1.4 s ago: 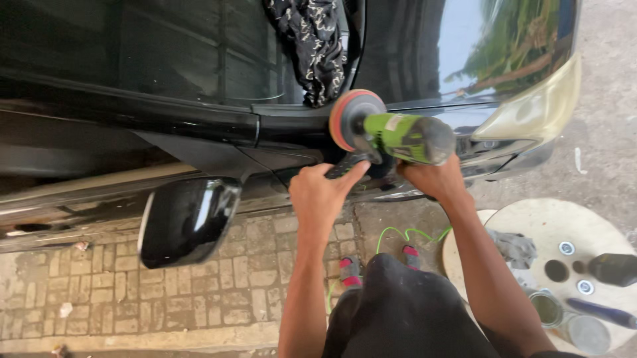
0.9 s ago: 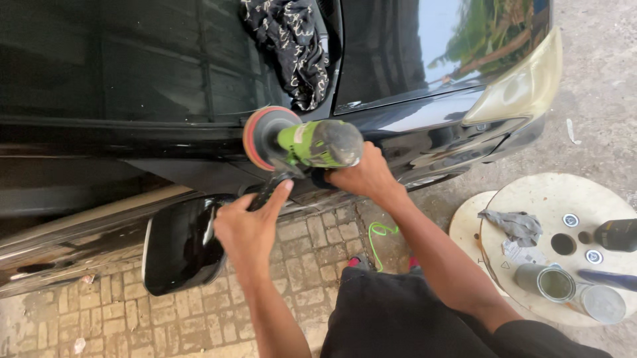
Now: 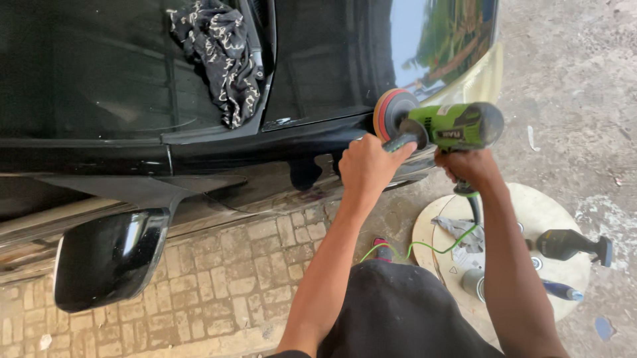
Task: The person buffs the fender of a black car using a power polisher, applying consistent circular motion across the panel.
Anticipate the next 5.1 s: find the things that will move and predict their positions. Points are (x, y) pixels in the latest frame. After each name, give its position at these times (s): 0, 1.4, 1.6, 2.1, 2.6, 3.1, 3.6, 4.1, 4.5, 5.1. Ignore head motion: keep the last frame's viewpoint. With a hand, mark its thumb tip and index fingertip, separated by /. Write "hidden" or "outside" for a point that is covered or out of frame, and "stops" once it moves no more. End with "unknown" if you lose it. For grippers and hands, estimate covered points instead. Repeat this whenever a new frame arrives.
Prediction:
green power polisher with orange pad: (436, 124) (367, 187) (363, 191) (266, 229) (340, 215) (324, 221) (357, 208) (301, 227) (355, 209) (352, 210)
left hand: (414, 146)/(378, 152) (342, 213)/(323, 209) (338, 217)/(319, 211) (255, 258)/(243, 261) (321, 241)/(302, 245) (310, 246)/(292, 253) (336, 232)/(316, 235) (288, 256)/(271, 264) (338, 236)/(317, 236) (334, 237)/(313, 241)
right hand: (437, 157)/(439, 156) (363, 205)/(373, 186) (360, 207)/(368, 193) (284, 247)/(285, 228) (345, 236)/(350, 225) (332, 240)/(334, 228) (352, 225)/(357, 213) (314, 243)/(313, 230) (355, 227)/(360, 214) (352, 228)/(357, 216)

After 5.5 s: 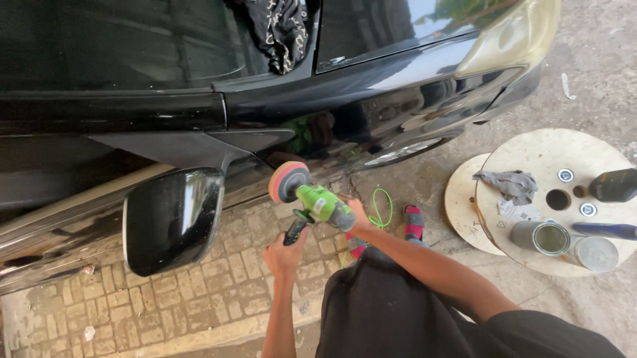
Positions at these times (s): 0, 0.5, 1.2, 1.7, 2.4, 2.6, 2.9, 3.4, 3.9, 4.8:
green power polisher with orange pad: (313, 200) (340, 187) (417, 159) (320, 189) (365, 167) (410, 154) (434, 148) (337, 172) (403, 154) (317, 172)
left hand: (306, 229)/(289, 238) (330, 217)/(312, 227) (400, 180)/(375, 186) (306, 220)/(290, 226) (353, 196)/(331, 208) (396, 178)/(369, 181) (416, 167)/(390, 170) (325, 203)/(307, 214) (389, 179)/(363, 189) (307, 204)/(291, 213)
right hand: (329, 218)/(326, 200) (353, 207)/(351, 191) (410, 185)/(417, 174) (332, 212)/(333, 193) (375, 191)/(376, 175) (408, 182)/(413, 170) (424, 175)/(431, 162) (352, 193)/(353, 176) (404, 183)/(408, 171) (336, 192)/(334, 174)

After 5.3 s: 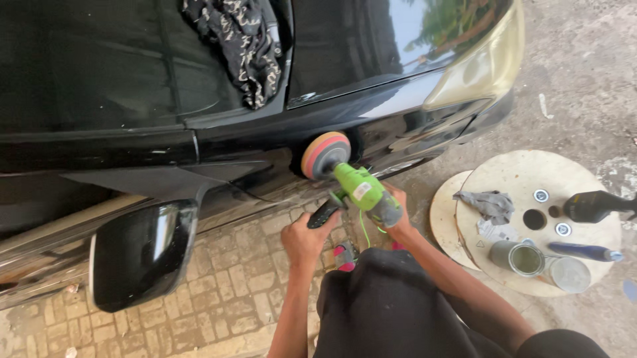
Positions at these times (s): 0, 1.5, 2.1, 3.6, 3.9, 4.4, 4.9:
green power polisher with orange pad: (352, 182) (326, 182) (435, 146) (324, 166) (393, 142) (435, 125) (257, 177)
left hand: (338, 212)/(316, 221) (309, 217)/(290, 227) (414, 171)/(382, 176) (309, 202)/(282, 224) (379, 173)/(351, 190) (416, 150)/(378, 166) (242, 220)/(229, 243)
right hand: (364, 208)/(367, 187) (341, 209)/(342, 192) (426, 178)/(432, 162) (341, 193)/(347, 185) (400, 173)/(406, 150) (434, 157)/(438, 142) (286, 206)/(293, 177)

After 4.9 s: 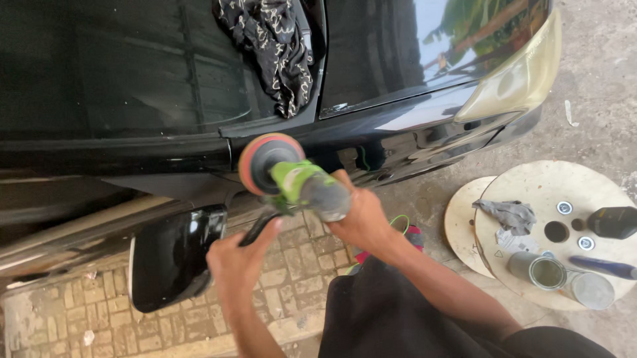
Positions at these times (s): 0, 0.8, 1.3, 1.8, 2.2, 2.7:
green power polisher with orange pad: (294, 181) (441, 140) (509, 114) (502, 113) (461, 123) (428, 147)
left hand: (278, 224)/(261, 245) (423, 171)/(385, 185) (488, 137)/(436, 156) (479, 135)/(429, 158) (441, 153)/(413, 163) (400, 179)/(372, 170)
right hand: (320, 211)/(329, 184) (446, 172)/(451, 163) (504, 147)/(510, 140) (498, 142)/(505, 132) (464, 157)/(463, 126) (430, 194)/(430, 171)

